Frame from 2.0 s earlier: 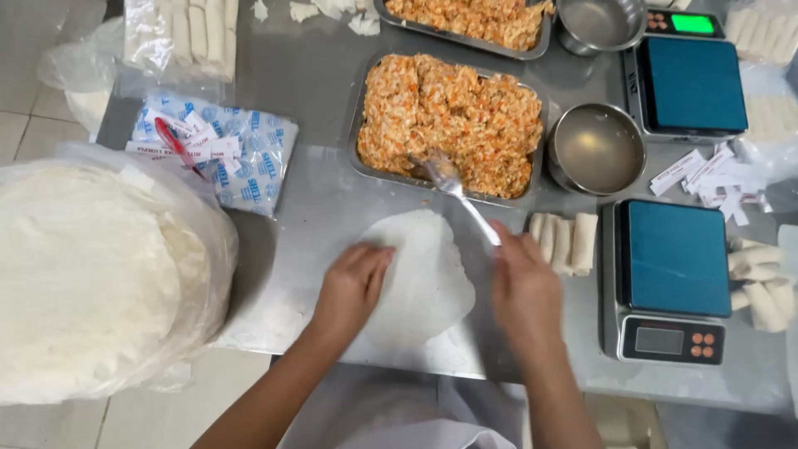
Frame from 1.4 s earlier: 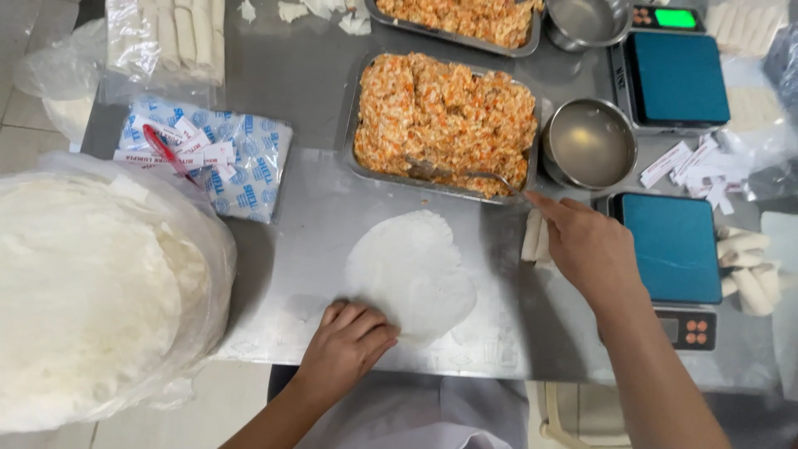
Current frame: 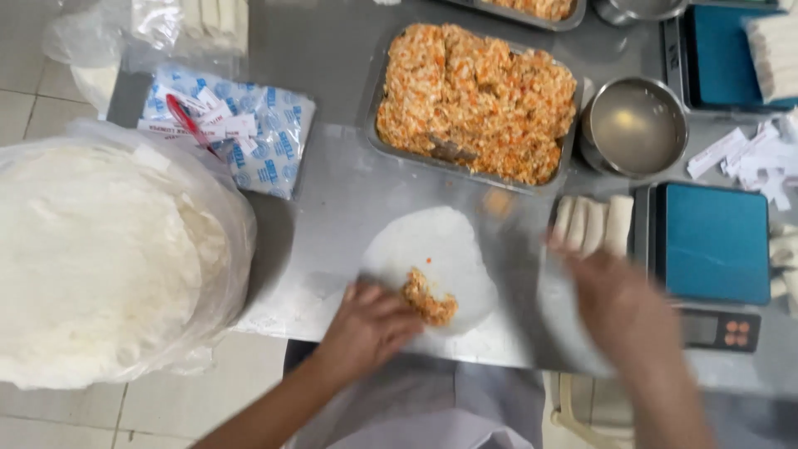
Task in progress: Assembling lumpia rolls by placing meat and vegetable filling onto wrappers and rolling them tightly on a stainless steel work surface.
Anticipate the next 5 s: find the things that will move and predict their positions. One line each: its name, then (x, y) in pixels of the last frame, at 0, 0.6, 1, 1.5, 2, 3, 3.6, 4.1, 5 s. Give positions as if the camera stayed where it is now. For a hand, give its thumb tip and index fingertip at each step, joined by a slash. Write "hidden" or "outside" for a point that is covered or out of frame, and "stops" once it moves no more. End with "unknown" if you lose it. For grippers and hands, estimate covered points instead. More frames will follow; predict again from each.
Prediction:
metal fork: (534, 232) (562, 215) stops
white lumpia wrapper: (428, 269) (428, 269) (428, 269) (428, 269) (431, 250) (423, 281) (439, 266) (443, 266) (415, 289)
left hand: (418, 335)/(418, 326) (463, 210)/(459, 179) (477, 211)/(473, 185) (485, 205)/(487, 209) (427, 286)/(429, 276) (417, 332)/(423, 327) (397, 307)/(413, 304) (419, 303)/(457, 282) (414, 338)/(420, 330)
right hand: (589, 266)/(552, 232) (407, 303)/(408, 272) (409, 302)/(411, 281) (410, 303)/(411, 276) (447, 294)/(439, 266) (427, 336)/(423, 324) (401, 300)/(405, 261) (449, 317)/(449, 311) (446, 372)/(414, 298)

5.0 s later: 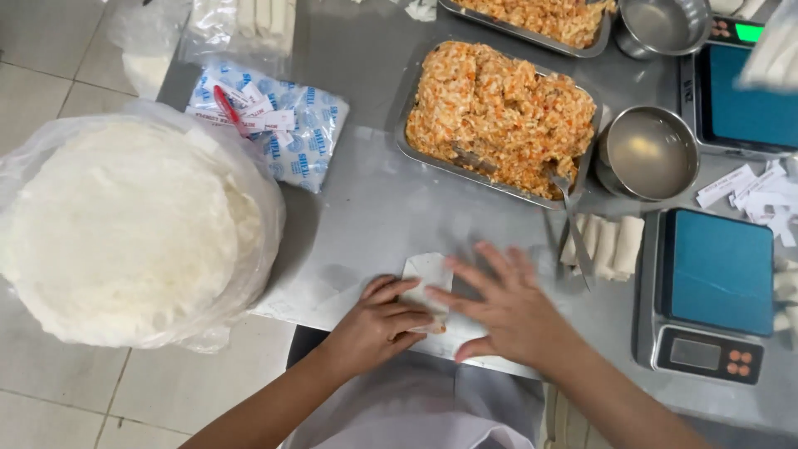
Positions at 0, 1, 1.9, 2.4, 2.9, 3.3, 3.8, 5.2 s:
white lumpia wrapper: (426, 289) (426, 294) (430, 284) (440, 265) (503, 335) (664, 275) (623, 246) hidden
left hand: (426, 332)/(433, 325) (417, 330)/(415, 313) (415, 290)/(418, 273) (432, 269)/(442, 253) (505, 347)/(485, 326) (602, 238)/(610, 239) (541, 263)/(558, 227) (83, 233)/(95, 243)
right hand: (454, 368)/(431, 293) (433, 322)/(432, 314) (441, 299)/(448, 289) (443, 278)/(445, 252) (493, 353)/(500, 326) (657, 281)/(686, 268) (619, 252)/(631, 239) (641, 278)/(643, 263)

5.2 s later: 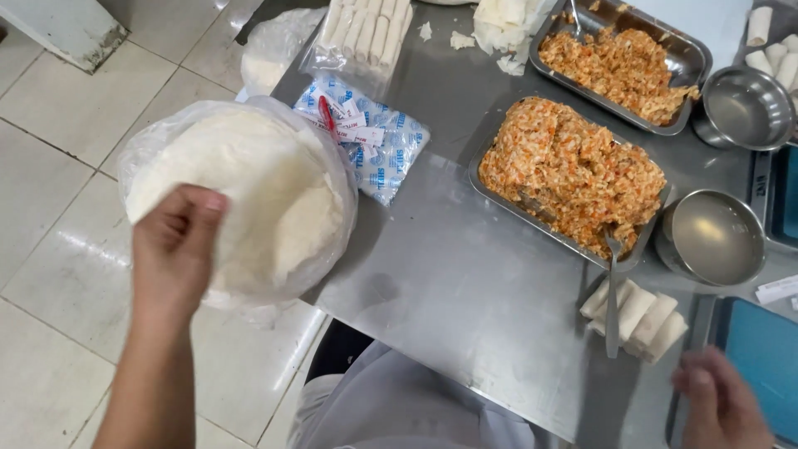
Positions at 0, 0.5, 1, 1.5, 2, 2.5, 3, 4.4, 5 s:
white lumpia wrapper: (218, 206) (465, 306) (457, 290) (473, 314) (477, 343) (477, 297) (478, 293) (482, 311) (489, 323)
left hand: (216, 198)/(222, 209) (434, 245)/(432, 243) (505, 350)/(503, 348) (442, 306)/(431, 311) (502, 321)/(498, 286) (196, 168)/(158, 115) (497, 378)/(500, 362) (514, 314)/(520, 300) (487, 268)/(489, 263)
right hand: (692, 356)/(695, 343) (557, 345)/(493, 324) (509, 358)/(515, 335) (528, 372)/(513, 343) (516, 322)/(524, 308) (547, 287)/(553, 269) (529, 369)/(523, 344) (531, 338)/(532, 298) (544, 303)/(537, 301)

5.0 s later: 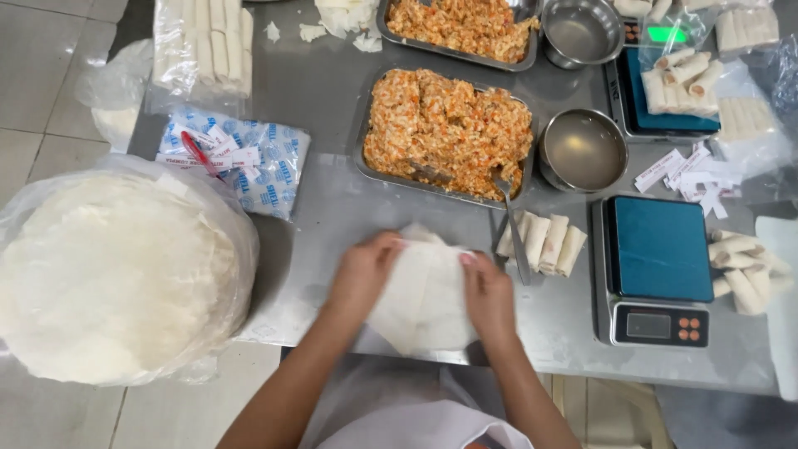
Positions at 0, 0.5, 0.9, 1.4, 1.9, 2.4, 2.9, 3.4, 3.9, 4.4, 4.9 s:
metal fork: (514, 227) (514, 227) (519, 215) (525, 200) (475, 171) (461, 182) (414, 291) (426, 275) (525, 214) (520, 243) (520, 243)
white lumpia wrapper: (424, 293) (400, 253) (433, 327) (439, 257) (434, 257) (417, 247) (394, 273) (394, 273) (394, 273) (391, 268) (385, 265)
left hand: (399, 247)/(401, 241) (313, 367)/(310, 387) (390, 351)/(399, 355) (375, 253)/(373, 223) (450, 294)/(442, 298) (391, 237)/(390, 227) (389, 332)/(383, 322) (390, 328)/(384, 327) (385, 325)/(386, 319) (400, 304)/(396, 292) (355, 300)/(357, 293)
right hand: (462, 258)/(457, 258) (382, 237)/(382, 203) (495, 224)/(508, 205) (535, 229)/(538, 204) (521, 195)/(501, 182) (506, 211)/(482, 193) (468, 323)/(440, 298) (470, 303)/(446, 282) (546, 254)/(532, 223) (411, 309)/(400, 292) (372, 305)/(364, 303)

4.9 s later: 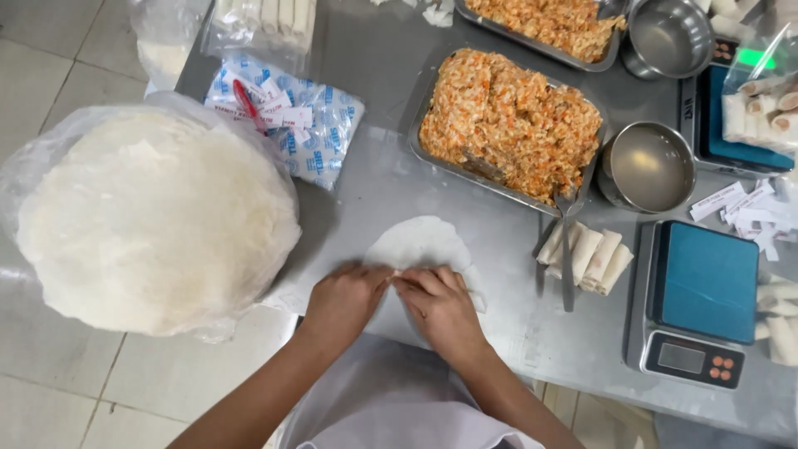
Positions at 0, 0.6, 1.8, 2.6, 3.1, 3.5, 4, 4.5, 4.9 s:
white lumpia wrapper: (421, 254) (442, 262) (417, 282) (411, 282) (427, 266) (415, 310) (617, 264) stops
left hand: (383, 285)/(386, 278) (435, 288)/(447, 285) (412, 328)/(413, 308) (419, 276)/(410, 269) (418, 264)/(417, 263) (366, 268)/(360, 207) (274, 223)/(273, 188) (358, 254)/(349, 225) (548, 291)/(577, 285)
right hand: (401, 293)/(393, 290) (468, 304)/(465, 300) (421, 314)/(408, 258) (415, 295)/(418, 279) (439, 270)/(435, 260) (426, 328)/(422, 303) (607, 281)/(619, 264) (495, 300)/(450, 285) (667, 364)/(661, 340)

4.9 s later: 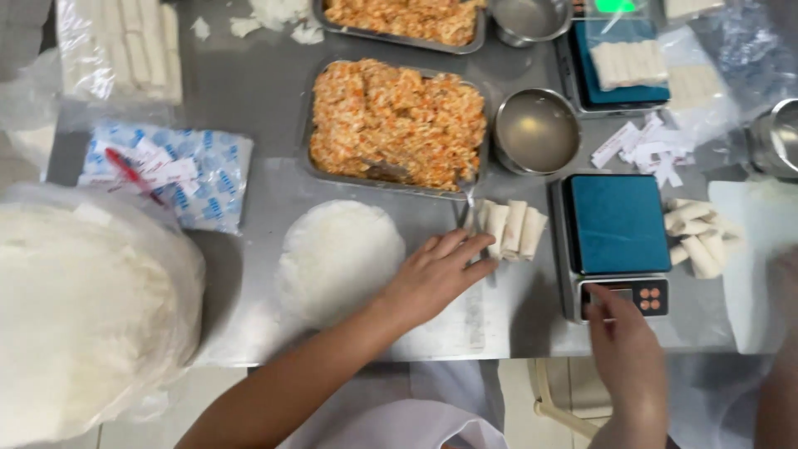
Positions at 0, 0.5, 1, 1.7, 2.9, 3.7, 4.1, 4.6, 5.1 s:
metal fork: (471, 218) (444, 223) (445, 217) stops
bunch of lumpia rolls: (507, 231) (507, 231) (507, 226) (506, 261) (641, 211) (633, 211) (633, 211) (631, 213) (520, 210)
full steel tray of filling: (397, 128) (397, 128) (397, 128) (397, 128) (397, 128) (394, 127) (382, 125) (373, 124) (373, 124)
left hand: (467, 274)/(490, 261) (421, 252)/(451, 250) (490, 248)/(505, 203) (467, 288)/(502, 241) (593, 238)/(617, 188) (304, 161)/(301, 144) (300, 167)/(294, 147) (599, 231)/(637, 191) (497, 242)/(511, 195)
right hand: (595, 311)/(588, 288) (638, 328)/(633, 294) (493, 260)/(519, 201) (502, 297)/(511, 238) (615, 268)/(699, 197) (518, 179)/(475, 168) (509, 159)/(463, 154) (610, 257)/(663, 202) (516, 242)/(535, 195)

